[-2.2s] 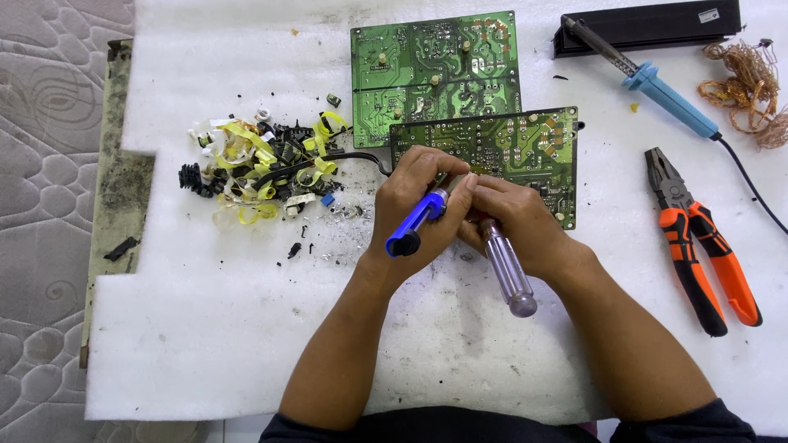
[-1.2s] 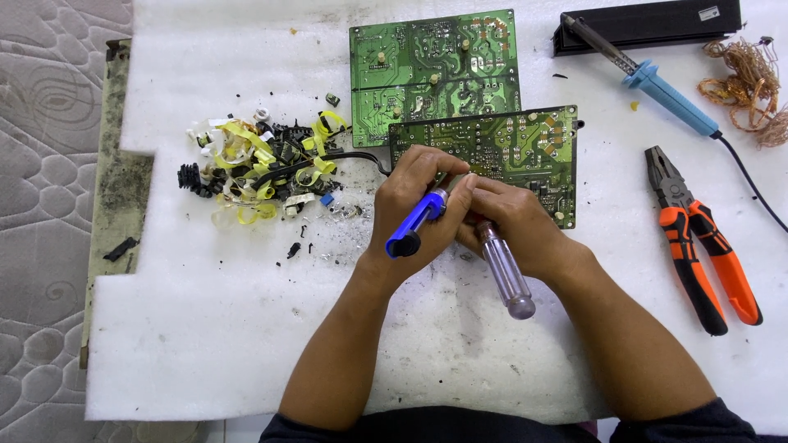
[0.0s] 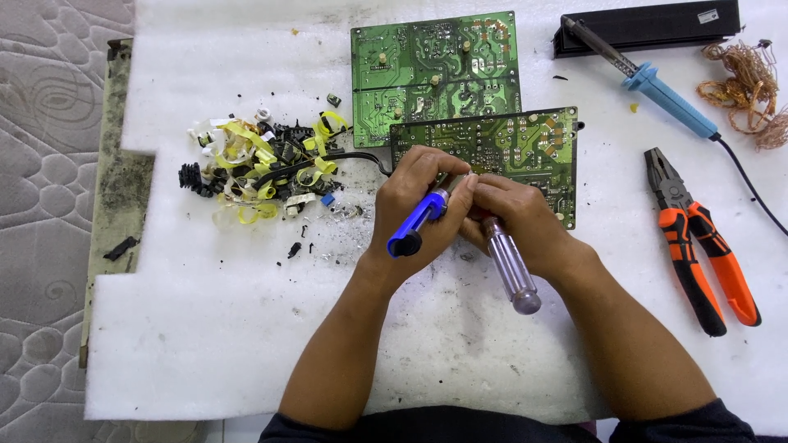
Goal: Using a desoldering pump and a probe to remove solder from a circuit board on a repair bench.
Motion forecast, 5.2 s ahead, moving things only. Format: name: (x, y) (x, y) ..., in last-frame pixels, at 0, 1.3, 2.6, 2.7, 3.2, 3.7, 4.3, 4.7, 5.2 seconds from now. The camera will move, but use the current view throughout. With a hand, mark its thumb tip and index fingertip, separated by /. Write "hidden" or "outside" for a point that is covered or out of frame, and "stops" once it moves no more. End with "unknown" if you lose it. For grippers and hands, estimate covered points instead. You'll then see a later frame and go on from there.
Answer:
right hand: (456, 216)/(476, 221) (463, 208)/(480, 214) (452, 219)/(474, 224) (452, 220)/(472, 226) (460, 230)/(469, 221) (461, 231)/(467, 219) (463, 228)/(466, 225) (459, 211)/(478, 217) (461, 209)/(482, 217)

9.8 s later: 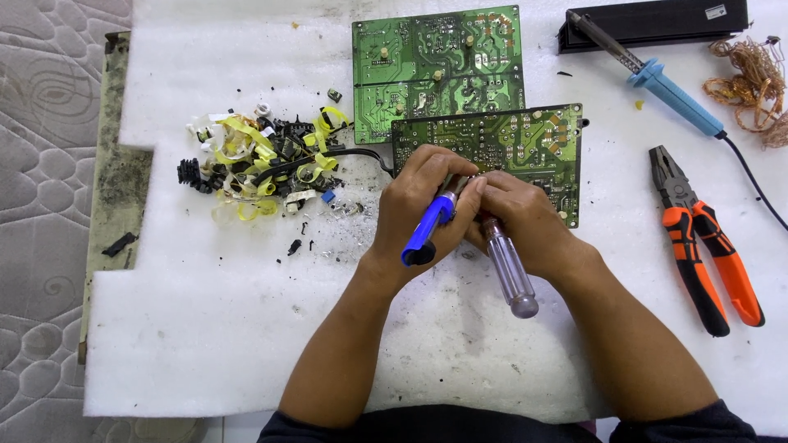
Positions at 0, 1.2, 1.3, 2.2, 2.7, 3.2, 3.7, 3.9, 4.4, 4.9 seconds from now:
blue and silver desoldering pump: (440, 209) (417, 195) (413, 188) (399, 151) (401, 151) (405, 153) (406, 156) (406, 155) (494, 220) (513, 245)
clear-handled screwdriver probe: (500, 247) (546, 210) (561, 193) (603, 159) (621, 141) (618, 142) (590, 147) (598, 143) (549, 174) (513, 191)
left hand: (477, 179)/(472, 175) (463, 166)/(439, 142) (461, 165)/(429, 133) (430, 155)/(405, 117) (428, 154)/(405, 117) (432, 155)/(412, 120) (429, 153)/(418, 123) (430, 153)/(419, 123) (517, 214)/(521, 188) (534, 240)/(538, 212)
right hand: (460, 215)/(481, 218) (476, 175)/(480, 178) (492, 167)/(492, 164) (549, 160)/(565, 119) (582, 116)/(585, 125) (569, 142)/(589, 100) (540, 138)/(543, 126) (548, 133)/(566, 110) (502, 163)/(511, 135) (498, 185)/(510, 129)

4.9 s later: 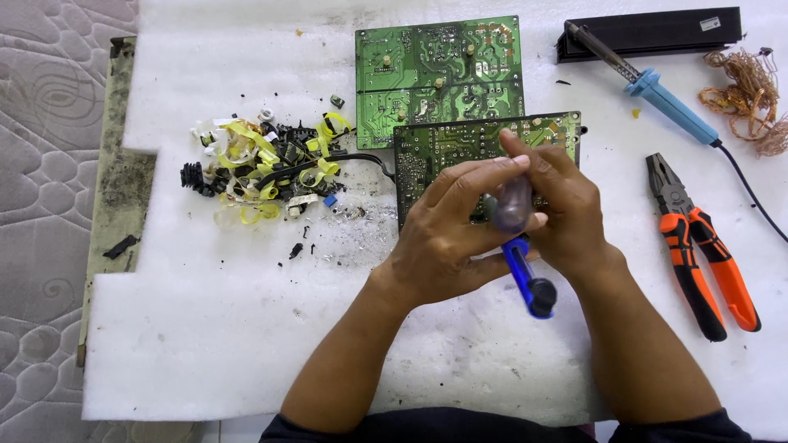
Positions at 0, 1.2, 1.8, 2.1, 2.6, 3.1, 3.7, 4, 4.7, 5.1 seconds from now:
blue and silver desoldering pump: (515, 250) (582, 160) (588, 165) (599, 181) (615, 190) (578, 168) (575, 203) (574, 202) (570, 198) (566, 193)
clear-handled screwdriver probe: (515, 197) (425, 160) (428, 161) stops
left hand: (536, 245)/(540, 218) (444, 167)/(456, 142) (448, 169)/(464, 146) (449, 169)/(464, 148) (451, 169)/(465, 147) (453, 170)/(467, 149) (455, 171)/(470, 151) stops
right hand: (499, 190)/(511, 136) (552, 172)/(543, 153) (544, 166)/(544, 157) (569, 175)/(554, 173) (587, 189)/(564, 183) (563, 180)/(561, 164) (630, 258)/(540, 207) (642, 243)/(545, 218) (588, 215)/(544, 210) (564, 202)/(539, 203)

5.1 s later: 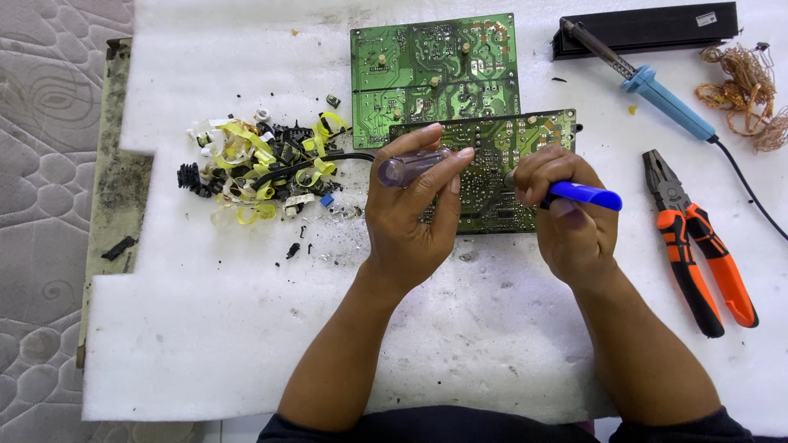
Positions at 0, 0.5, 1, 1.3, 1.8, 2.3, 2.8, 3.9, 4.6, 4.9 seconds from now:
blue and silver desoldering pump: (560, 191) (554, 185) (545, 191) (545, 197) (555, 211) (538, 211) (526, 222) (578, 172) (588, 151) (596, 158)
right hand: (558, 200)/(533, 201) (527, 185)/(529, 174) (511, 188)/(517, 177) (511, 213)/(514, 189) (608, 260)/(525, 228) (566, 258)/(508, 225) (515, 241)/(496, 231) (543, 166)/(538, 161) (564, 139)/(557, 136) (576, 146)/(568, 138)

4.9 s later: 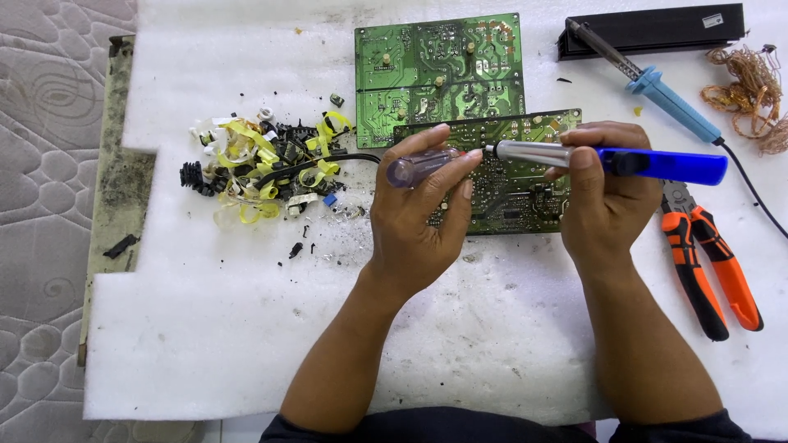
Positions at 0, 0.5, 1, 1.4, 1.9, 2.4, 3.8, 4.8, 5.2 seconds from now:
blue and silver desoldering pump: (603, 160) (579, 157) (579, 167) (577, 168) (542, 208) (533, 216) (537, 189) (551, 183) (566, 178)
clear-handled screwdriver probe: (433, 160) (432, 160) (430, 163) (429, 164) (436, 173) (442, 177) (418, 162) stops
left hand: (465, 179)/(476, 155) (462, 177)/(472, 153) (465, 178)/(469, 148) (457, 175)/(472, 149) (455, 172)/(439, 122) (461, 174)/(455, 126) (436, 161)/(405, 122) (448, 165)/(421, 121) (448, 165)/(422, 120)
right hand: (584, 148)/(575, 139) (557, 145)/(546, 137) (555, 153)/(544, 149) (552, 157)/(541, 148) (500, 196)/(500, 181) (488, 210)/(485, 196) (495, 180)/(506, 163) (514, 166)/(525, 157) (529, 157)/(536, 153)

